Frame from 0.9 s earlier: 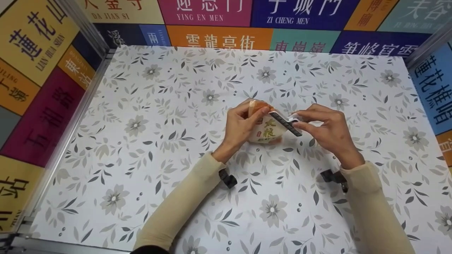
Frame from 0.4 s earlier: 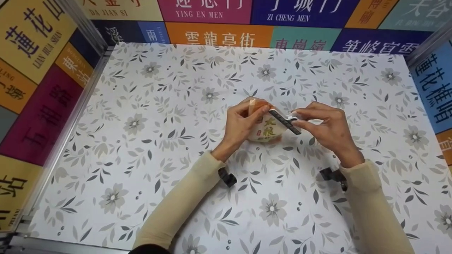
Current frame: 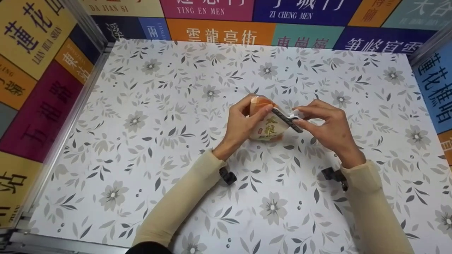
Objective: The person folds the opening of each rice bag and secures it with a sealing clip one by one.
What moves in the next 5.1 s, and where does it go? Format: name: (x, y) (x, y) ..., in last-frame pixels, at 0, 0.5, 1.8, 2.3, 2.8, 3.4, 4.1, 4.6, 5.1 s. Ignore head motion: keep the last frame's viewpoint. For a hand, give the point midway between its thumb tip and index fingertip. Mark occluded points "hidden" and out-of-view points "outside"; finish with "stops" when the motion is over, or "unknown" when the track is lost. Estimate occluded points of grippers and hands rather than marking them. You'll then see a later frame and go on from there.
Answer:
black and white sealing clip: (287, 119) (287, 119) (285, 118) (283, 116) (282, 115) (280, 114) stops
right hand: (298, 113) (298, 112) (298, 112) (296, 110) (295, 109) (294, 108) stops

